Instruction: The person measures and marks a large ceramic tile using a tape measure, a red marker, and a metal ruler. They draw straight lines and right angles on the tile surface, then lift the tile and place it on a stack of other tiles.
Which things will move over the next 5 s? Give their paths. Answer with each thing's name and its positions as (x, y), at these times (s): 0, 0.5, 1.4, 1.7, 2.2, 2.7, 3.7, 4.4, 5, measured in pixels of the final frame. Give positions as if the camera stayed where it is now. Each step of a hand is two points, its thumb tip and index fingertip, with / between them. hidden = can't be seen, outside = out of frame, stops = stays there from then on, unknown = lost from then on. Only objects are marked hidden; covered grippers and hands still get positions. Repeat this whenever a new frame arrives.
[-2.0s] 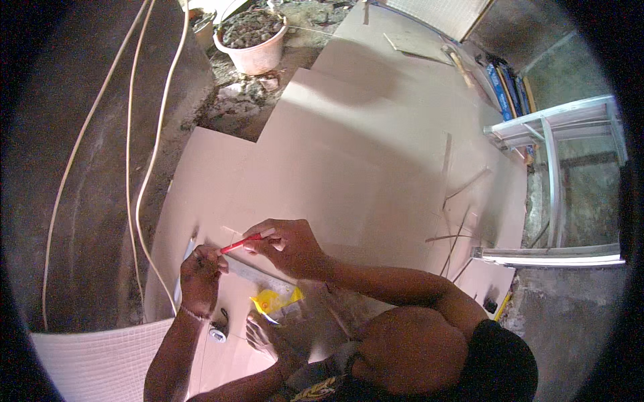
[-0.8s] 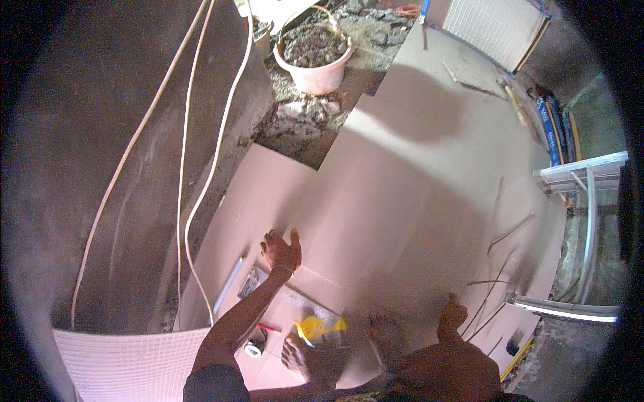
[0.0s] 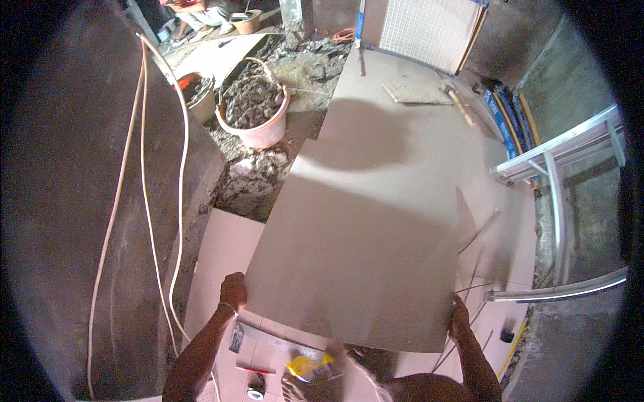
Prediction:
large beige ceramic tile: (359, 244) (467, 335) hidden hidden hidden hidden hidden hidden hidden
left hand: (243, 284)/(244, 277) (205, 371)/(201, 361) unknown
right hand: (454, 296)/(442, 295) (513, 317)/(515, 312) unknown

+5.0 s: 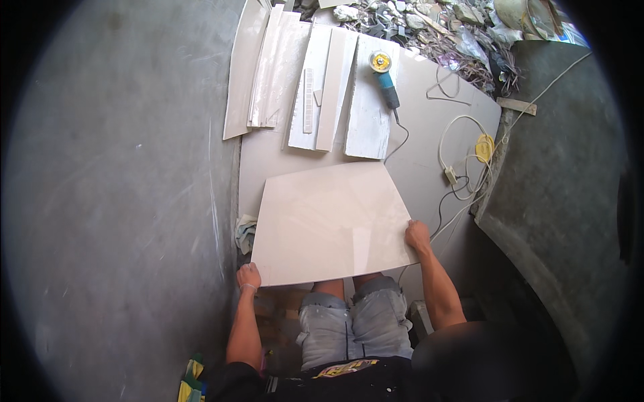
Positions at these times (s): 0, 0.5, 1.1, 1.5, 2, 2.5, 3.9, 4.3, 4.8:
long beige tile strip: (331, 90) (331, 90) (331, 90) (328, 88) (306, 93) (277, 93) (289, 84) stops
short narrow tile strip: (308, 100) (308, 100) (308, 100) (308, 100) (308, 100) (308, 100) (308, 100) (302, 87) (310, 85)
left hand: (252, 262)/(252, 269) (254, 265)/(254, 272) (326, 127)/(297, 109) (332, 107)/(310, 93) (313, 99)/(294, 91) (287, 95)/(267, 92) (331, 109)/(320, 89) (324, 103)/(308, 84) (325, 101)/(314, 86)

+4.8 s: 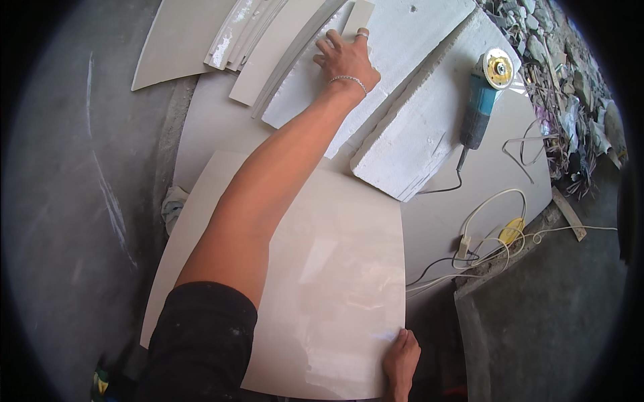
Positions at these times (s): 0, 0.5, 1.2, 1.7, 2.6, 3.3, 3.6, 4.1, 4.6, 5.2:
large beige ceramic tile: (290, 273) (287, 270) (296, 278) (304, 283) (310, 276) (302, 272) (299, 268) (299, 269) (299, 269) (307, 267)
short narrow tile strip: (353, 27) (314, 28) (268, 35) stops
teal angle grinder: (483, 98) (483, 98) (483, 98) (483, 98) (479, 199) (477, 207) (472, 209) stops
white rectangular block: (429, 113) (429, 113) (429, 113) (429, 113) (429, 113) (429, 113) (435, 106) (452, 119) (455, 124) (462, 127)
left hand: (364, 67)/(358, 34) (302, 35)/(294, 4) (321, 175)/(318, 146) (340, 333)/(351, 296) (351, 320)/(360, 281) (356, 321)/(362, 282) (356, 317)/(363, 279) unknown
right hand: (405, 330)/(397, 341) (407, 330)/(398, 343) (400, 329)/(393, 337) (408, 285)/(411, 292) (463, 193)/(472, 207) (460, 189)/(475, 200) (428, 63)/(435, 52) (444, 80)/(451, 66) (386, 174)/(390, 149) (443, 81)/(464, 63)

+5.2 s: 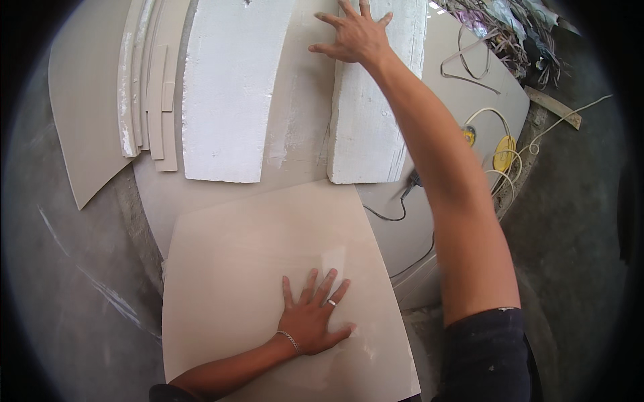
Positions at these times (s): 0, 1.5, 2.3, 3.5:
large beige ceramic tile: (279, 291) (272, 306) (281, 293) (258, 338)
left hand: (353, 328)/(345, 282) (338, 331)/(331, 297) outside outside
right hand: (327, 45)/(342, 13) (379, 89)/(430, 104) (371, 246)/(384, 248) (413, 320)/(395, 324)

